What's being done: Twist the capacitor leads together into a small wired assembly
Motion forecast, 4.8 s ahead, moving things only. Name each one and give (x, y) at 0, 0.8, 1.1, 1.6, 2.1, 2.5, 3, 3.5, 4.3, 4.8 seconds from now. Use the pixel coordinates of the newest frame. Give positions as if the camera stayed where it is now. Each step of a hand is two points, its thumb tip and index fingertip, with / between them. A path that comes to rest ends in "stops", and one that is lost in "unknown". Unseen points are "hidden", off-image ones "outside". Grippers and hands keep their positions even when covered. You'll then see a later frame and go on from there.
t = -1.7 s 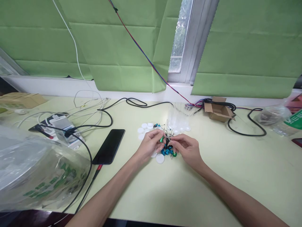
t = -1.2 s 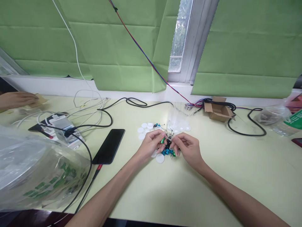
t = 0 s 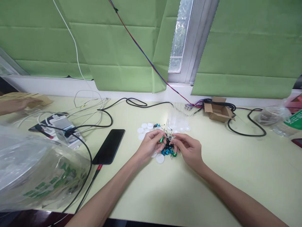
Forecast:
green capacitor with wire leads: (162, 139) (162, 139) (163, 133) (163, 134) (163, 135) (162, 134) (162, 134) (163, 135) stops
left hand: (166, 132)/(165, 138) (165, 131)/(166, 137) (167, 132)/(167, 134) (169, 136)/(170, 135) (169, 136)/(168, 136) (168, 136)/(167, 136) (168, 135)/(166, 134) (170, 136)/(169, 135) stops
right hand: (174, 140)/(172, 137) (175, 141)/(173, 144) (177, 137)/(174, 137) (177, 136)/(174, 135) (175, 136)/(173, 140) (174, 135)/(174, 140) (174, 137)/(172, 135) (176, 134)/(174, 139) (176, 135)/(174, 138) (176, 132)/(177, 142)

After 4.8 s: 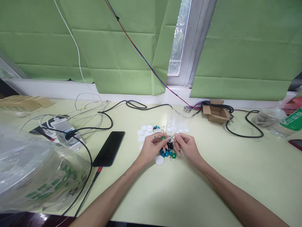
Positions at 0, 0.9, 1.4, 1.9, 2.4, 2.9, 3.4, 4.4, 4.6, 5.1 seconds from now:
right hand: (175, 134)/(176, 144) (176, 138)/(172, 133) (176, 138)/(173, 142) (174, 137)/(175, 147) (171, 142)/(171, 134) (174, 140)/(171, 137) (175, 138)/(173, 141) (175, 135)/(176, 142) (176, 136)/(174, 141) (176, 136)/(175, 145)

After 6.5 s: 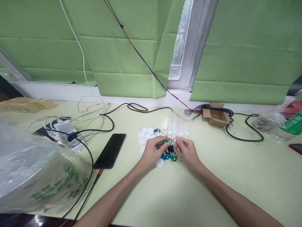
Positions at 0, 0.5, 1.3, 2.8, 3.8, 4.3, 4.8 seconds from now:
green capacitor with wire leads: (165, 142) (158, 137) (157, 136) (160, 137) stops
left hand: (171, 143)/(172, 141) (164, 136)/(163, 137) (163, 134)/(163, 136) (161, 133)/(163, 134) (163, 134)/(162, 134) stops
right hand: (176, 137)/(177, 148) (175, 140)/(173, 143) (177, 140)/(174, 144) (169, 144)/(165, 146) (174, 140)/(172, 140) (174, 140)/(173, 141) (171, 141)/(171, 139)

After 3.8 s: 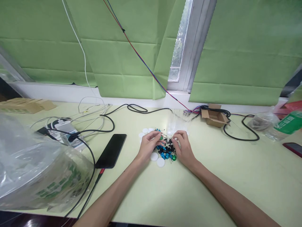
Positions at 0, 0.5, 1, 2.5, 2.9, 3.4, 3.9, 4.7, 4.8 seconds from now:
green capacitor with wire leads: (161, 137) (161, 138) (161, 138) (165, 138) (166, 139) (167, 139) stops

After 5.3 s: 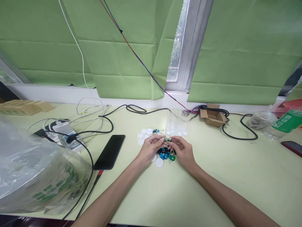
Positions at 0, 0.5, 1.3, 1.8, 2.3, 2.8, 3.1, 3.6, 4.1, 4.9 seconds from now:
right hand: (171, 143)/(170, 139) (172, 142)/(170, 142) (173, 140)/(170, 141) (170, 144)/(169, 139) (171, 144)/(169, 140) (171, 142)/(169, 144) (172, 141)/(170, 147) (173, 140)/(171, 147) (170, 144)/(171, 138) (171, 143)/(171, 140)

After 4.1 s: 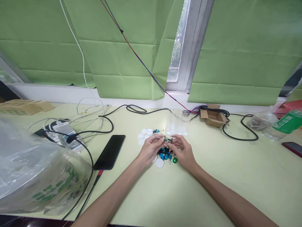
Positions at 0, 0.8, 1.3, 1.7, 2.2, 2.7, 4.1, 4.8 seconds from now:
left hand: (165, 139)/(164, 137) (166, 139)/(164, 137) (166, 140)/(166, 138) (164, 135)/(166, 138) (160, 134)/(166, 139) stops
right hand: (170, 145)/(171, 138) (171, 143)/(171, 140) (172, 142)/(172, 145) (172, 142)/(172, 146) (172, 142)/(171, 146) (171, 143)/(170, 140) stops

